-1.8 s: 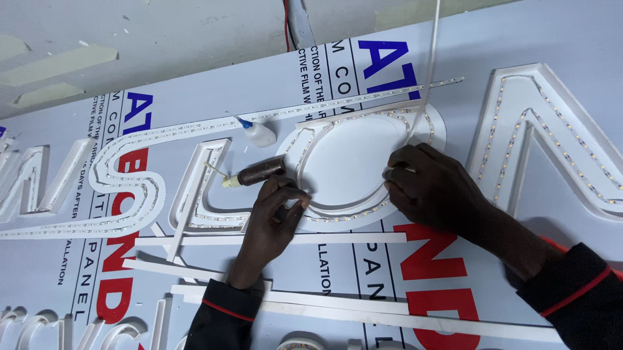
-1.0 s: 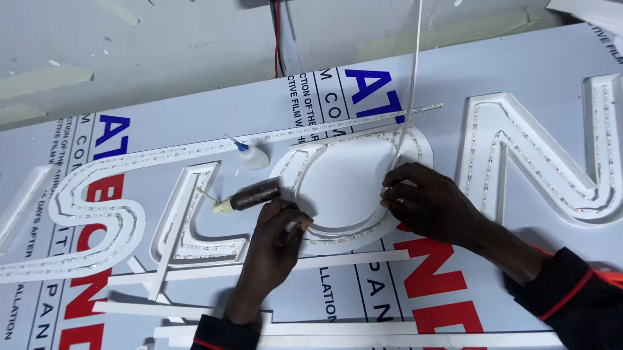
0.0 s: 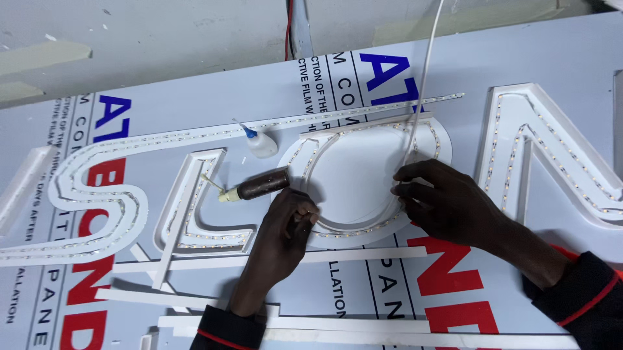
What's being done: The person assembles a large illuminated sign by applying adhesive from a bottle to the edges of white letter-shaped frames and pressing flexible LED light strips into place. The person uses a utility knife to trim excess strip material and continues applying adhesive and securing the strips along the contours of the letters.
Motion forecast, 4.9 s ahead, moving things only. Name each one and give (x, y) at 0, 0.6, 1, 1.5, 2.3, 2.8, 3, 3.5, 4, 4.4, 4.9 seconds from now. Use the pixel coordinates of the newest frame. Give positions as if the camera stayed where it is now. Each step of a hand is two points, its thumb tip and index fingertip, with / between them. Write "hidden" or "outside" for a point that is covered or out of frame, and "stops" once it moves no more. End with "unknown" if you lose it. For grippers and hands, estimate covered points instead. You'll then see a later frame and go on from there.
white glue bottle with blue nozzle: (260, 144) (260, 144) (260, 144) (260, 144) (260, 144) (260, 144) (260, 144) (260, 144) (260, 144) (255, 148) (314, 203)
long flexible white edging strip: (402, 165) (418, 155) (413, 157) (415, 157) (410, 156) (406, 158) (404, 158) (405, 157) (408, 157) (412, 150) (419, 148)
left hand: (313, 215)/(315, 217) (319, 216)/(315, 218) (311, 216)/(314, 222) (317, 224)/(323, 226) (328, 224)/(328, 224) (325, 225)/(327, 224) (322, 227)/(326, 222) (322, 225)/(326, 223) (322, 224)/(327, 217) (266, 169)/(232, 135) (323, 221)/(304, 185)
right hand: (401, 204)/(394, 190) (405, 195)/(405, 191) (408, 195)/(403, 190) (405, 196)/(403, 187) (394, 199)/(399, 189) (395, 203)/(402, 189) (396, 203)/(400, 187) (394, 203)/(399, 186) (400, 200)/(401, 188) (392, 194)/(398, 189) (394, 194)/(405, 188)

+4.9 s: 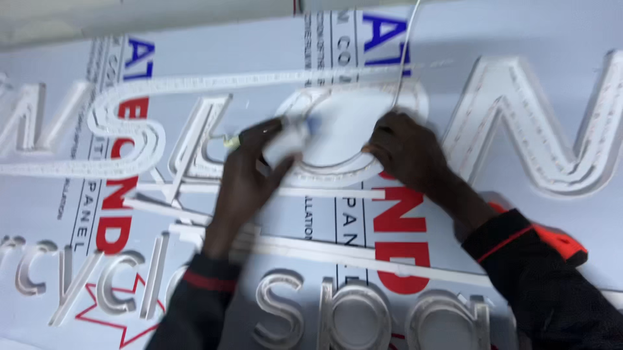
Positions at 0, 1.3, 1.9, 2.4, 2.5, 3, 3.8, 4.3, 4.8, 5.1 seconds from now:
white glue bottle with blue nozzle: (288, 142) (338, 196) (324, 203) (303, 205) (298, 205) (278, 197) (279, 188) (285, 203) (305, 206) (292, 188)
left hand: (293, 157)/(281, 126) (347, 190)/(334, 186) (331, 200)/(320, 200) (313, 198)/(299, 198) (306, 199)/(293, 197) (287, 192)/(271, 192) (286, 182)/(272, 183) (295, 197)/(282, 195) (315, 202)/(303, 200) (297, 197)/(275, 186)

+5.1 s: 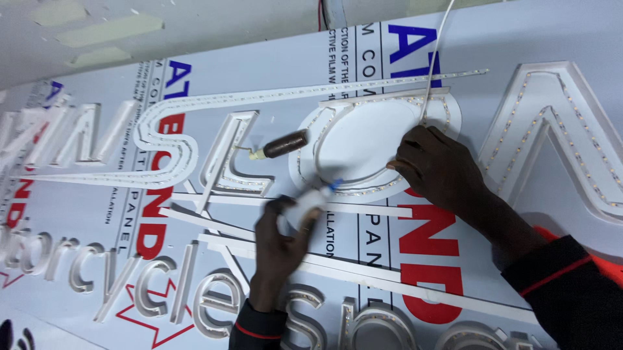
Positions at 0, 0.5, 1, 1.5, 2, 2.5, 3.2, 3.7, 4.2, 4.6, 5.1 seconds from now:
white glue bottle with blue nozzle: (310, 205) (264, 94) (286, 99) (303, 125) (303, 125) (303, 125) (303, 125) (303, 125) (303, 125) (303, 125) (303, 120)
brown bottle with cream nozzle: (283, 145) (283, 145) (283, 145) (279, 148) (278, 164) (306, 235) (308, 214) (274, 193) (267, 197) (295, 249) (295, 249)
left hand: (315, 214)/(293, 203) (274, 100)/(261, 94) (293, 111)/(285, 104) (284, 138)/(278, 144) (282, 180)/(264, 164) (295, 213)/(325, 219) (318, 195)/(322, 198) (279, 176)/(289, 200) (234, 192)/(277, 196) (245, 195)/(264, 192) (297, 130)/(316, 110)

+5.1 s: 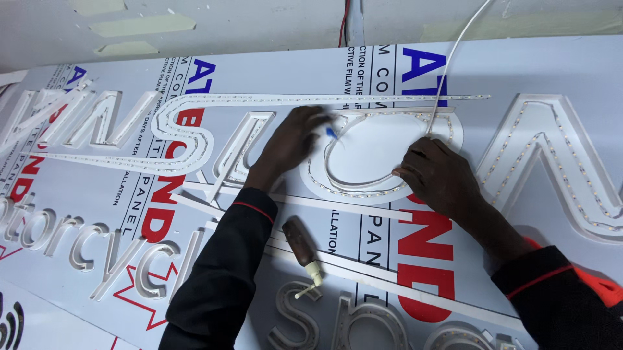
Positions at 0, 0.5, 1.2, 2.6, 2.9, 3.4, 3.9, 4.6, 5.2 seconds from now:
white glue bottle with blue nozzle: (323, 124) (298, 109) (303, 117) (303, 117) (303, 117) (280, 131) (271, 129) (281, 125) (287, 129)
left hand: (313, 135)/(333, 118) (296, 118)/(292, 98) (323, 166)/(324, 162) (365, 188)/(374, 183) (342, 164)/(347, 163) (282, 141)/(300, 132) (274, 139)/(286, 124) (283, 139)/(274, 116) (309, 145)/(312, 139)

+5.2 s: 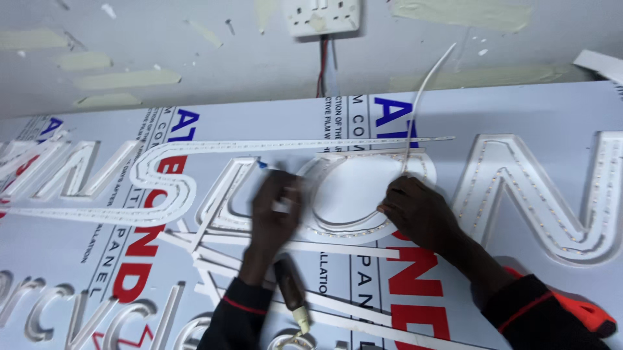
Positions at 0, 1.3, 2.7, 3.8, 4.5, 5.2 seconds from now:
long flexible white edging strip: (404, 172) (398, 177) (401, 190) (399, 194) (398, 198) (394, 201)
short white plastic strip: (370, 153) (370, 153) hidden (298, 183) (318, 176) (318, 176)
left hand: (295, 187)/(298, 181) (381, 150)/(385, 146) (389, 153)/(387, 150) (398, 152)/(401, 156) (398, 174)/(407, 168) (398, 189)/(404, 181)
right hand: (381, 207)/(387, 206) (398, 191)/(396, 168) (401, 166)/(400, 156) (396, 160)/(400, 156) (384, 201)/(384, 188) (383, 203)/(381, 191)

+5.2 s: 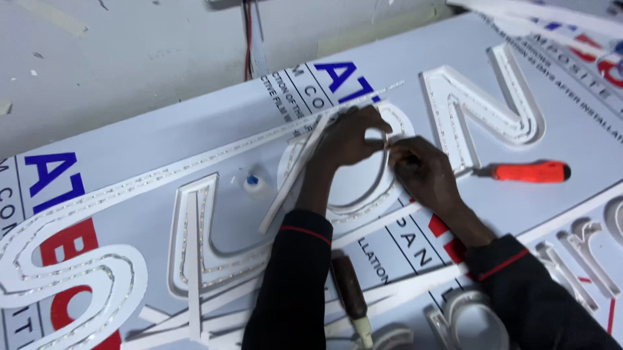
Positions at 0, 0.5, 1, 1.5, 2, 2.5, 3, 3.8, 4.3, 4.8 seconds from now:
white glue bottle with blue nozzle: (254, 185) (254, 185) (303, 153) (423, 143) (412, 147) (450, 133) (447, 136) (443, 143) stops
long flexible white edging strip: (386, 158) (390, 146) (398, 144) (391, 149) (387, 153) (388, 150) (387, 151) (383, 161) stops
left hand: (388, 145)/(388, 136) (375, 151)/(382, 150) (224, 92)/(236, 83) (391, 138)/(395, 134) (390, 137)/(394, 125) (387, 136)/(391, 118) (385, 136)/(390, 111) (384, 134)/(389, 116) (384, 135)/(387, 118) (383, 135)/(385, 120)
right hand: (392, 162)/(386, 151) (377, 195)/(364, 180) (291, 165)/(299, 134) (421, 138)/(420, 125) (405, 146)/(409, 123) (439, 130)/(460, 126) (436, 132)/(441, 129) (436, 138)/(442, 128) (441, 136)/(443, 133) (435, 136)/(434, 141)

